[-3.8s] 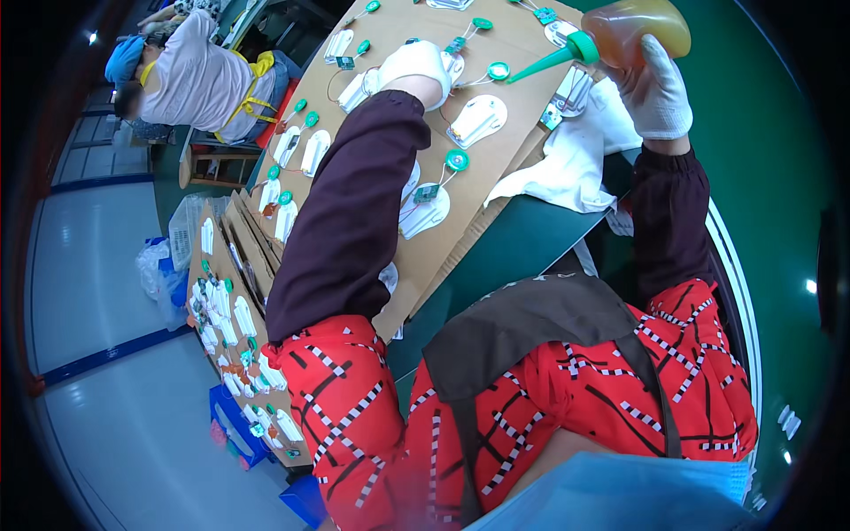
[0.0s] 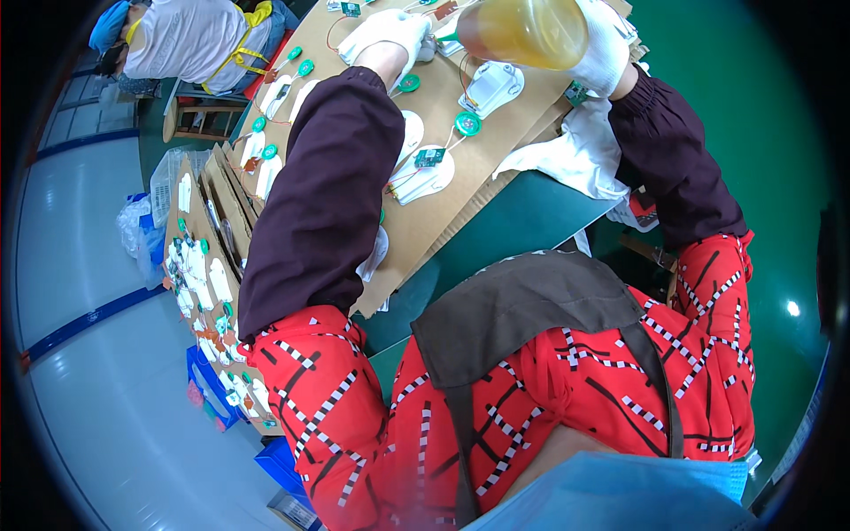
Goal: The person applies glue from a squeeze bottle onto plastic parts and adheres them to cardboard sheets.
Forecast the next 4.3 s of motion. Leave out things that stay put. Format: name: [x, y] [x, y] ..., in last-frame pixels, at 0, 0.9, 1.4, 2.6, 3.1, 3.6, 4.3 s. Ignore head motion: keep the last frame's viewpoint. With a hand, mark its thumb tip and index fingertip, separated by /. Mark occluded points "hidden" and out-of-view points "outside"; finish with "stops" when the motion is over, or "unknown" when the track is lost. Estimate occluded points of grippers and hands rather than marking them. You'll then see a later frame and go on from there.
glue squeeze bottle with green nozzle: [521, 29] [507, 14] [576, 16] hidden outside outside outside
white plastic part with wired green speaker: hidden hidden hidden outside outside [376, 1] [372, 13]
left hand: [415, 48]/[412, 38] [414, 40]/[406, 40] [429, 29]/[420, 37] outside/[341, 1] [355, 1]/[344, 3] [352, 5]/[353, 7] [353, 2]/[353, 9]
right hand: [525, 60]/outside [495, 41]/outside [574, 45]/[579, 9] unknown

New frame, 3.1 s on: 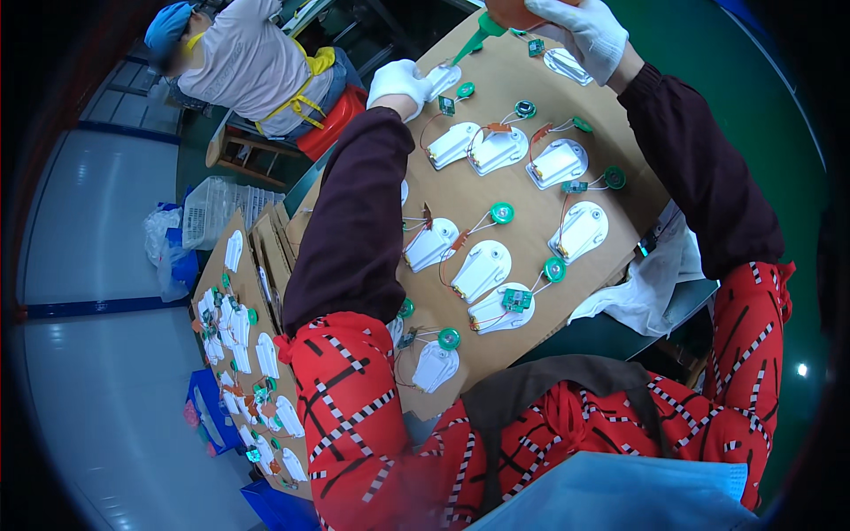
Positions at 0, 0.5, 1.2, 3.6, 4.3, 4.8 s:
glue squeeze bottle with green nozzle: [523, 11] [475, 30] [445, 56] [813, 222] [759, 247] [758, 247]
white plastic part with wired green speaker: [567, 65] [567, 65] [567, 65] [567, 65] [638, 191] [619, 177]
white plastic part with wired green speaker: [441, 80] [451, 90] [442, 99] [464, 123] stops
left hand: [429, 85]/[417, 83] [424, 87]/[424, 88] [423, 82]/[420, 88] [452, 88]/[446, 81] [604, 176]/[623, 175] [619, 159]/[583, 142]
right hand: [524, 6]/outside [463, 45]/[478, 3] [428, 99]/[427, 48] unknown

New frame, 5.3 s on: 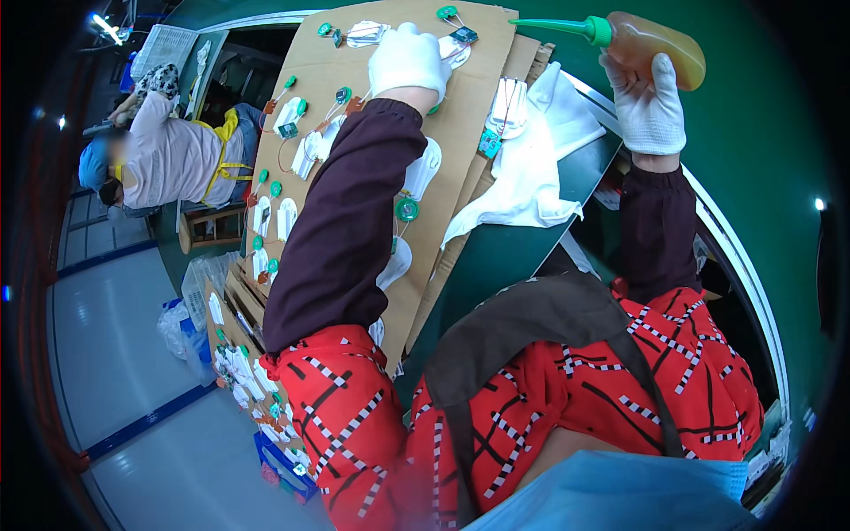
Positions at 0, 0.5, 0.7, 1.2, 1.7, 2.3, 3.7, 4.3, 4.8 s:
glue squeeze bottle with green nozzle: [649, 50] [572, 25] [511, 22] [475, 25] [482, 32] [480, 32] outside outside outside
white plastic part with wired green speaker: [454, 50] [442, 55] [438, 58] [435, 61] [433, 63] [447, 64] [428, 52] stops
white plastic part with wired green speaker: [367, 33] [367, 33] [367, 33] [367, 33] hidden hidden [372, 30] [379, 21] [374, 34]
left hand: [438, 61]/[428, 53] [411, 59]/[403, 64] [409, 61]/[402, 65] [409, 57]/[401, 61] [411, 59]/[404, 60] [414, 57]/[408, 59] [358, 37]/[362, 23] [380, 37]/[379, 33] [384, 40]/[373, 20]
right hand: [660, 62]/[644, 38] [579, 43]/[579, 17] [497, 40]/outside [459, 44]/outside [469, 61]/outside [463, 46]/outside [656, 7]/outside outside outside

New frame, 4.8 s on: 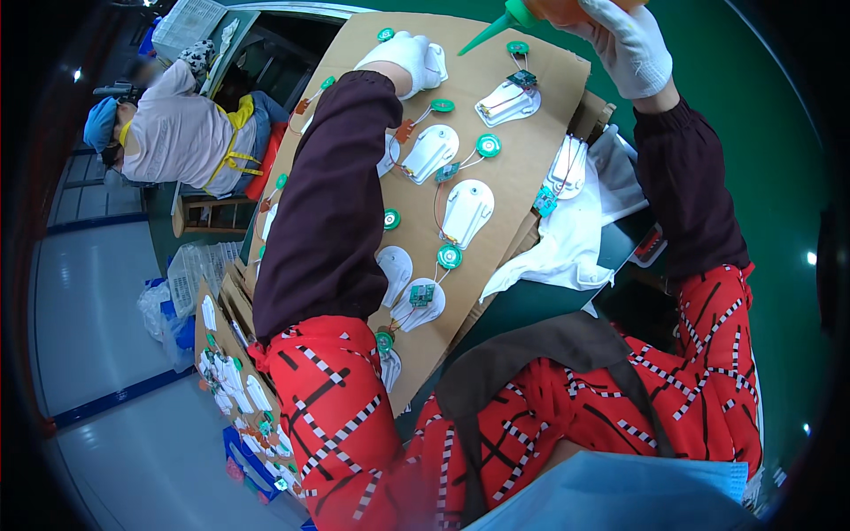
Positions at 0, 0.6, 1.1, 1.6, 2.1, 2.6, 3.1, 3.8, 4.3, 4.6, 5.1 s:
glue squeeze bottle with green nozzle: [574, 9] [552, 11] [534, 14] [465, 21] [469, 24] [444, 32] [433, 34] [428, 39] [424, 45] [419, 53] [443, 54]
white plastic part with wired green speaker: [433, 64] [418, 68] [423, 68] [429, 69] [422, 74] [426, 75] [425, 74] [426, 89] [422, 83] [424, 86] [430, 87]
left hand: [435, 70]/[427, 48] [405, 84]/[413, 35] [404, 80]/[411, 52] [414, 95]/[400, 85] [430, 88]/[399, 91] [419, 97]/[393, 91] [404, 98]/[391, 82] [413, 101]/[398, 80] [408, 108]/[389, 93] stops

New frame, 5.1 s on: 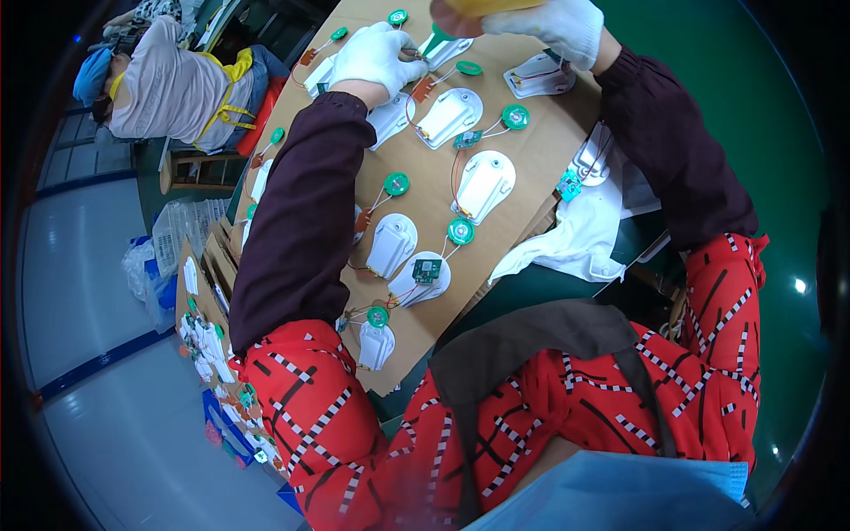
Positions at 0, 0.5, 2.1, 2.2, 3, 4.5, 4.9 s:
glue squeeze bottle with green nozzle: [475, 13] [462, 13] [456, 15] [454, 16] [451, 17] [522, 4] [715, 99]
white plastic part with wired green speaker: [448, 48] [449, 47] [448, 47] [448, 47] [446, 46] [441, 41] [473, 87]
left hand: [420, 66]/[406, 51] [421, 68]/[409, 51] [417, 60]/[409, 46] [418, 60]/[410, 46] [413, 54]/[408, 40] [414, 54]/[407, 42] [411, 62]/[415, 27]
right hand: [481, 31]/outside outside [486, 2]/outside [483, 1]/outside [476, 17]/outside outside [730, 98]/[700, 71]

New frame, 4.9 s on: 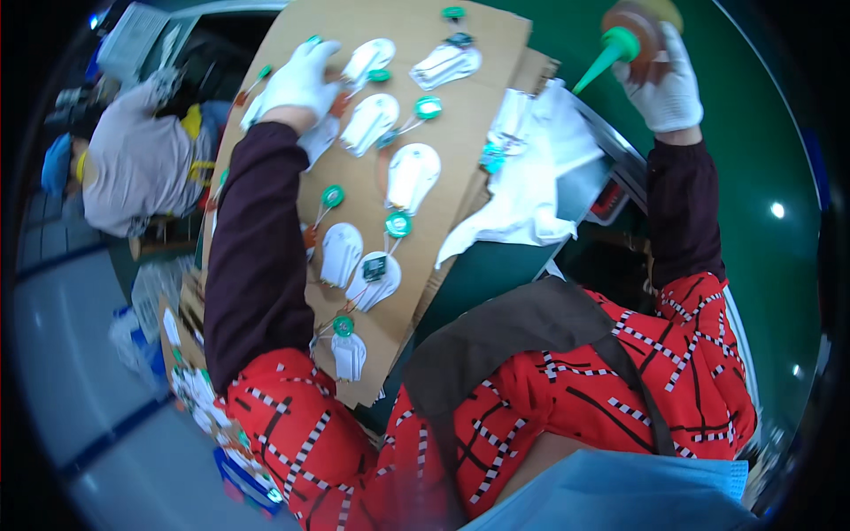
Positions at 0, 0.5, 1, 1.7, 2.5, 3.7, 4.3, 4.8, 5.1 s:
glue squeeze bottle with green nozzle: [637, 32] [561, 129] [574, 141] [580, 147] [580, 147] [580, 147] [580, 147] hidden hidden
cardboard sheet of wired white parts: [359, 179] [359, 179] [359, 179] [359, 179] [334, 223] [342, 180] [230, 268] [234, 431] [242, 436]
left hand: [334, 80]/[333, 45] [320, 126]/[329, 89] [273, 304]/[255, 259] [280, 398]/[268, 386] [276, 364]/[273, 356] [259, 314]/[257, 299] [217, 437]/[211, 422] [299, 528]/[293, 521] outside/[314, 525]
right hand: [667, 38]/[630, 17] [546, 133]/[551, 121] [559, 133]/[561, 120] [571, 65]/[573, 57] [473, 28]/[456, 32] outside outside [134, 212]/[132, 217] [140, 258]/[139, 262]

